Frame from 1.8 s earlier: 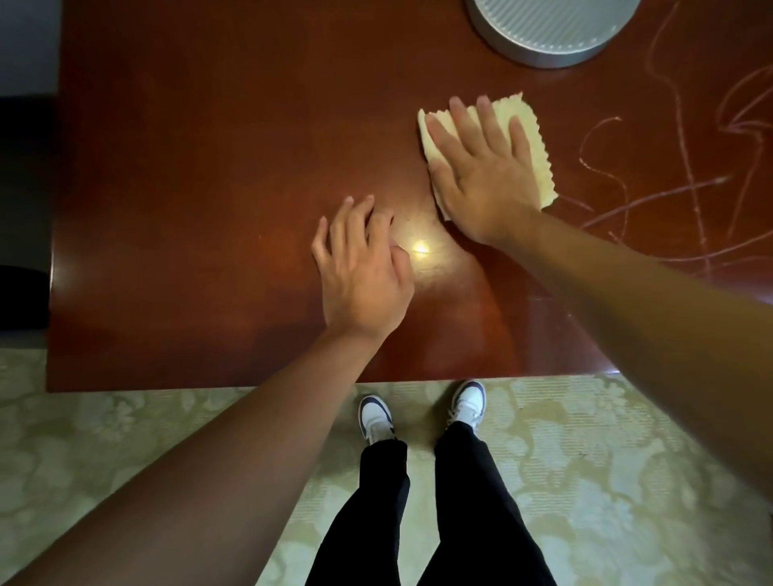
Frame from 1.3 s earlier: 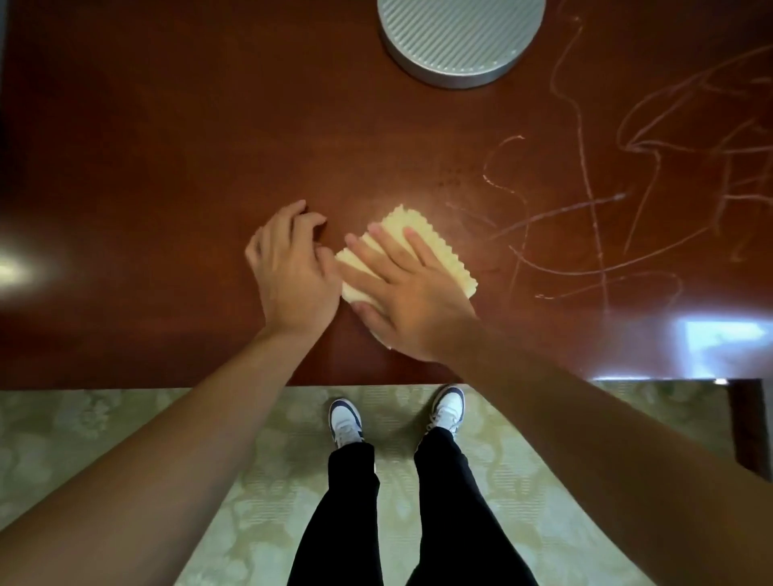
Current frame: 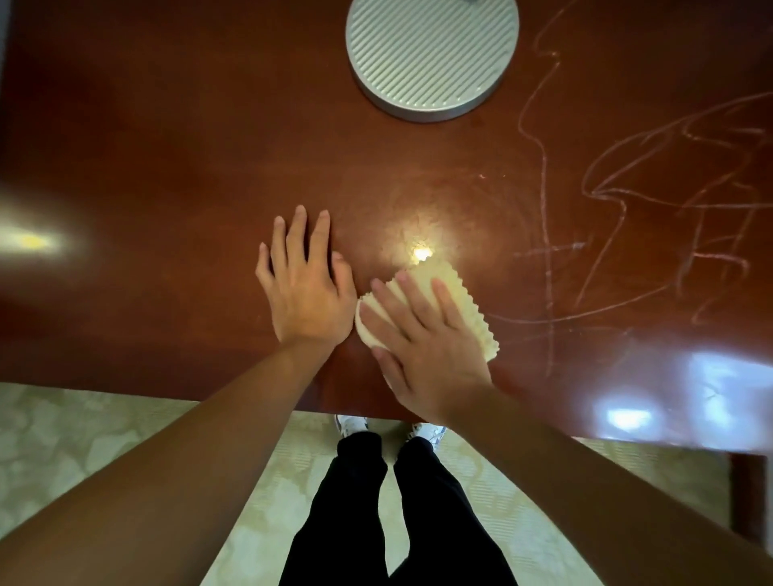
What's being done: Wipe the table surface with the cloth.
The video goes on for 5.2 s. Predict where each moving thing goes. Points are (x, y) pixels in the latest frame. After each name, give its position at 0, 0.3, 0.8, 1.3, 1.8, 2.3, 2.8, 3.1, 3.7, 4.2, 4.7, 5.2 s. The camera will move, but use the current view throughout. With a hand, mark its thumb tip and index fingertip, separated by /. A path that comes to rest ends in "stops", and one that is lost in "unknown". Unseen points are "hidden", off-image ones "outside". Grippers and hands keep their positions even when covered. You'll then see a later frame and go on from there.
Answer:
yellow cloth with zigzag edges: (426, 321) (469, 210) (489, 322) (478, 268) (550, 202) (538, 227) (566, 170) (509, 185) (605, 224) (568, 272) (589, 329) (595, 315)
left hand: (332, 254)/(318, 215) (333, 255)/(318, 216) (333, 257)/(320, 217) (339, 259)/(329, 220) (434, 245)/(441, 209) (434, 241)/(434, 210) (432, 244)/(433, 223) (435, 244)/(433, 216) (434, 246)/(432, 222) (436, 247)/(433, 221) (517, 275)/(529, 242) (514, 269)/(522, 240)
right hand: (381, 350)/(368, 306) (423, 220)/(416, 181) (442, 326)/(444, 280) (430, 267)/(436, 222) (504, 190)/(516, 151) (489, 220)/(498, 178) (519, 158)/(525, 122) (465, 179)/(476, 139) (563, 204)/(584, 165) (521, 268)/(528, 220) (539, 322)/(550, 274) (553, 302)/(564, 253)

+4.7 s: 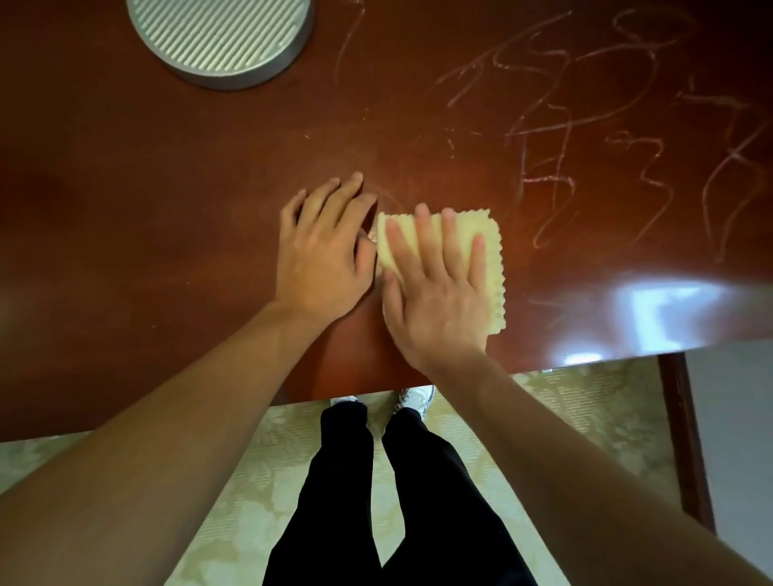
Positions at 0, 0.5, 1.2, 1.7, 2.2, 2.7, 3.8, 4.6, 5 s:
yellow cloth with zigzag edges: (440, 272) (440, 256) (420, 222) (496, 213) (608, 271) (688, 275) (632, 228) (770, 174) (729, 182)
left hand: (356, 231)/(365, 196) (352, 225)/(358, 194) (351, 222)/(357, 208) (355, 234)/(371, 207) (469, 254)/(490, 234) (473, 254)/(495, 234) (479, 254)/(504, 226) (613, 258)/(614, 229) (617, 257)/(615, 229)
right hand: (390, 275)/(394, 225) (393, 251)/(400, 200) (373, 222)/(373, 177) (451, 198)/(469, 154) (564, 248)/(592, 207) (655, 246)/(685, 212) (585, 223)/(590, 178) (728, 160)/(749, 111) (691, 183)/(685, 155)

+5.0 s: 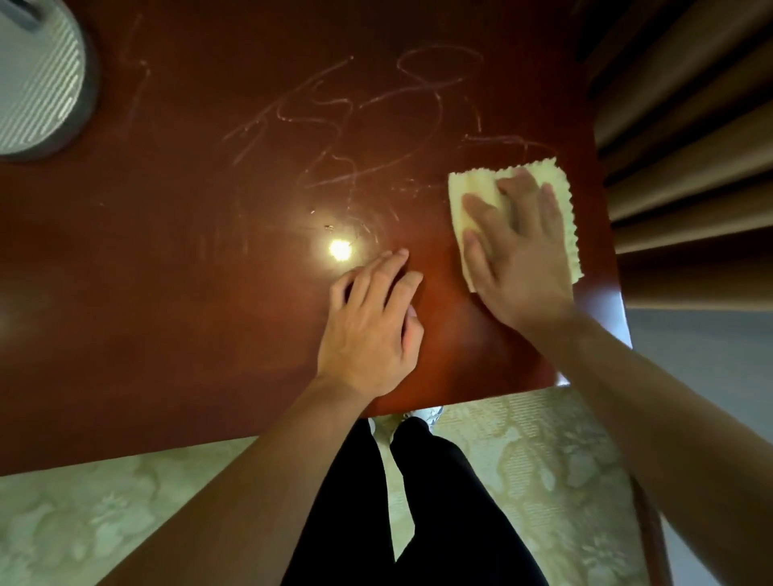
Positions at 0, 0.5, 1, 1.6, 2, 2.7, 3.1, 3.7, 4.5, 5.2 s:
yellow cloth with zigzag edges: (515, 226) (452, 221) (400, 195) (315, 221) (344, 180) (245, 130) (296, 174) (315, 162) (522, 184) (466, 214)
left hand: (406, 306)/(412, 275) (406, 308)/(404, 285) (385, 313)/(393, 305) (240, 237)/(244, 219) (235, 238)/(243, 215) (225, 241)/(231, 218) (228, 243)/(237, 219) (236, 241)/(245, 230) (378, 233)/(382, 202) (380, 232)/(383, 205)
right hand: (476, 229)/(477, 198) (411, 228)/(408, 194) (361, 204)/(357, 168) (270, 225)/(279, 180) (302, 173)/(318, 127) (205, 143)/(204, 106) (262, 183)/(261, 144) (278, 177)/(268, 140) (477, 183)/(484, 135) (423, 228)/(423, 179)

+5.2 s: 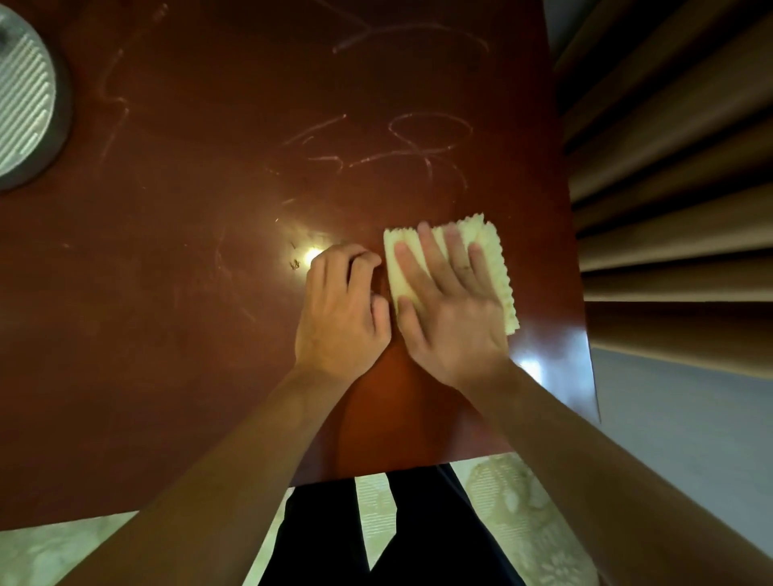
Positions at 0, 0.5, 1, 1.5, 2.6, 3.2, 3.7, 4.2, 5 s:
yellow cloth with zigzag edges: (451, 279) (455, 235) (457, 155) (465, 157) (393, 188) (456, 161) (399, 204) (334, 161) (331, 145)
left hand: (365, 292)/(369, 264) (365, 293)/(370, 262) (365, 288)/(365, 258) (364, 287)/(365, 265) (367, 291)/(370, 275) (367, 290)/(370, 275) (368, 288)/(370, 278) (368, 290)/(369, 277) (350, 297)/(362, 285)
right hand: (408, 290)/(409, 241) (409, 250)/(411, 195) (412, 160)/(421, 107) (418, 170)/(418, 126) (359, 214)/(339, 179) (417, 178)/(404, 139) (361, 228)/(341, 193) (298, 188)/(278, 154) (296, 173)/(274, 135)

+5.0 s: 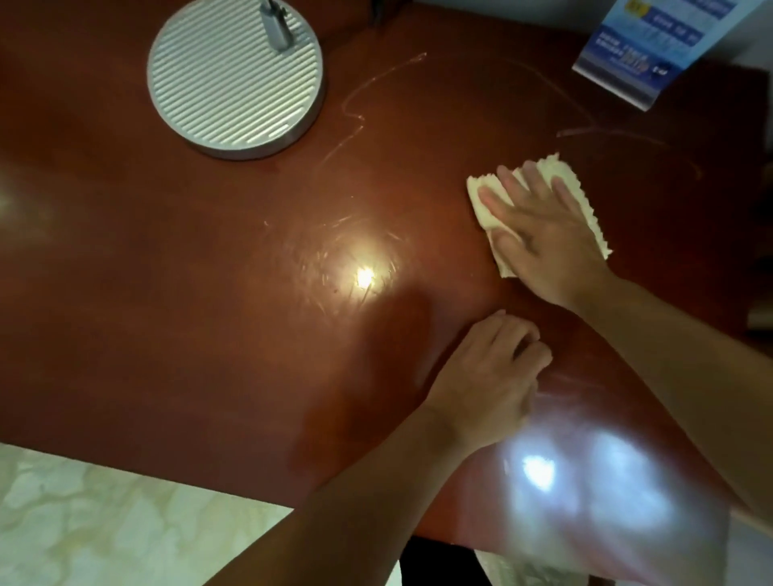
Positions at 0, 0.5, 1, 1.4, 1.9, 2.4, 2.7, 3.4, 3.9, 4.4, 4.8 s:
yellow cloth with zigzag edges: (539, 217) (464, 391) (450, 387) (455, 387) (612, 412) (685, 487) (531, 470) (505, 372) (391, 326) (403, 320) (402, 308)
left hand: (513, 364)/(526, 356) (356, 354)/(370, 336) (364, 364)/(382, 347) (364, 362)/(377, 351) (413, 388)/(430, 373) (450, 405)/(470, 385) (465, 408)/(487, 391) (382, 308)/(393, 289) (293, 286)/(297, 267) stops
right hand: (496, 231)/(480, 190) (420, 398)/(415, 350) (405, 375)/(421, 329) (417, 366)/(443, 324) (574, 386)/(598, 346) (658, 456)/(676, 419) (490, 455)/(506, 407) (463, 365)/(472, 324) (341, 328)/(347, 285) (360, 319)/(369, 280) (362, 293)/(384, 254)

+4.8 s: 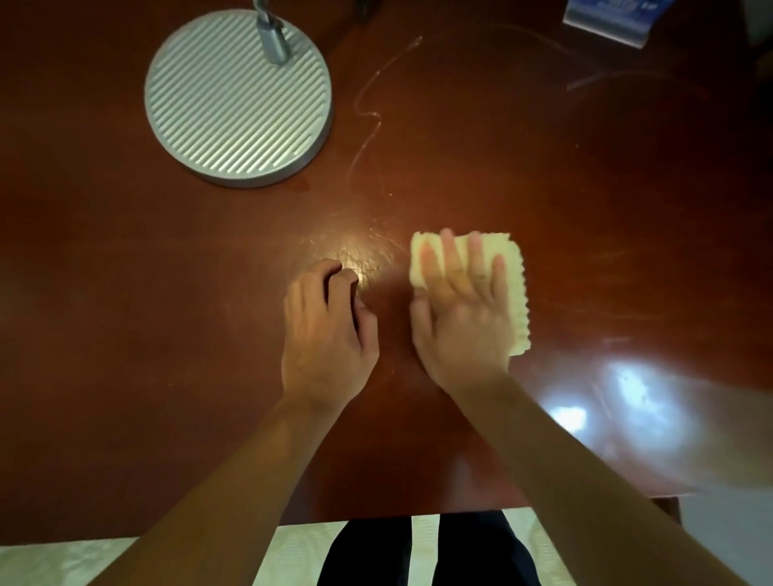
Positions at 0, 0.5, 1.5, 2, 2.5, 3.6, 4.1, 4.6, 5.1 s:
yellow cloth with zigzag edges: (470, 292) (479, 291) (450, 233) (422, 200) (360, 266) (337, 321) (280, 225) (209, 318) outside
left hand: (352, 301)/(348, 279) (350, 301)/(345, 280) (333, 308)/(337, 280) (335, 309)/(339, 286) (262, 310)/(258, 295) (256, 299)/(259, 295) (238, 296)/(239, 293) (151, 386)/(161, 384) outside
right hand: (428, 287)/(434, 244) (438, 289)/(440, 246) (417, 236)/(409, 199) (391, 201)/(380, 165) (330, 292)/(304, 259) (298, 353)/(274, 323) (255, 240)/(229, 202) (173, 339)/(142, 323) outside

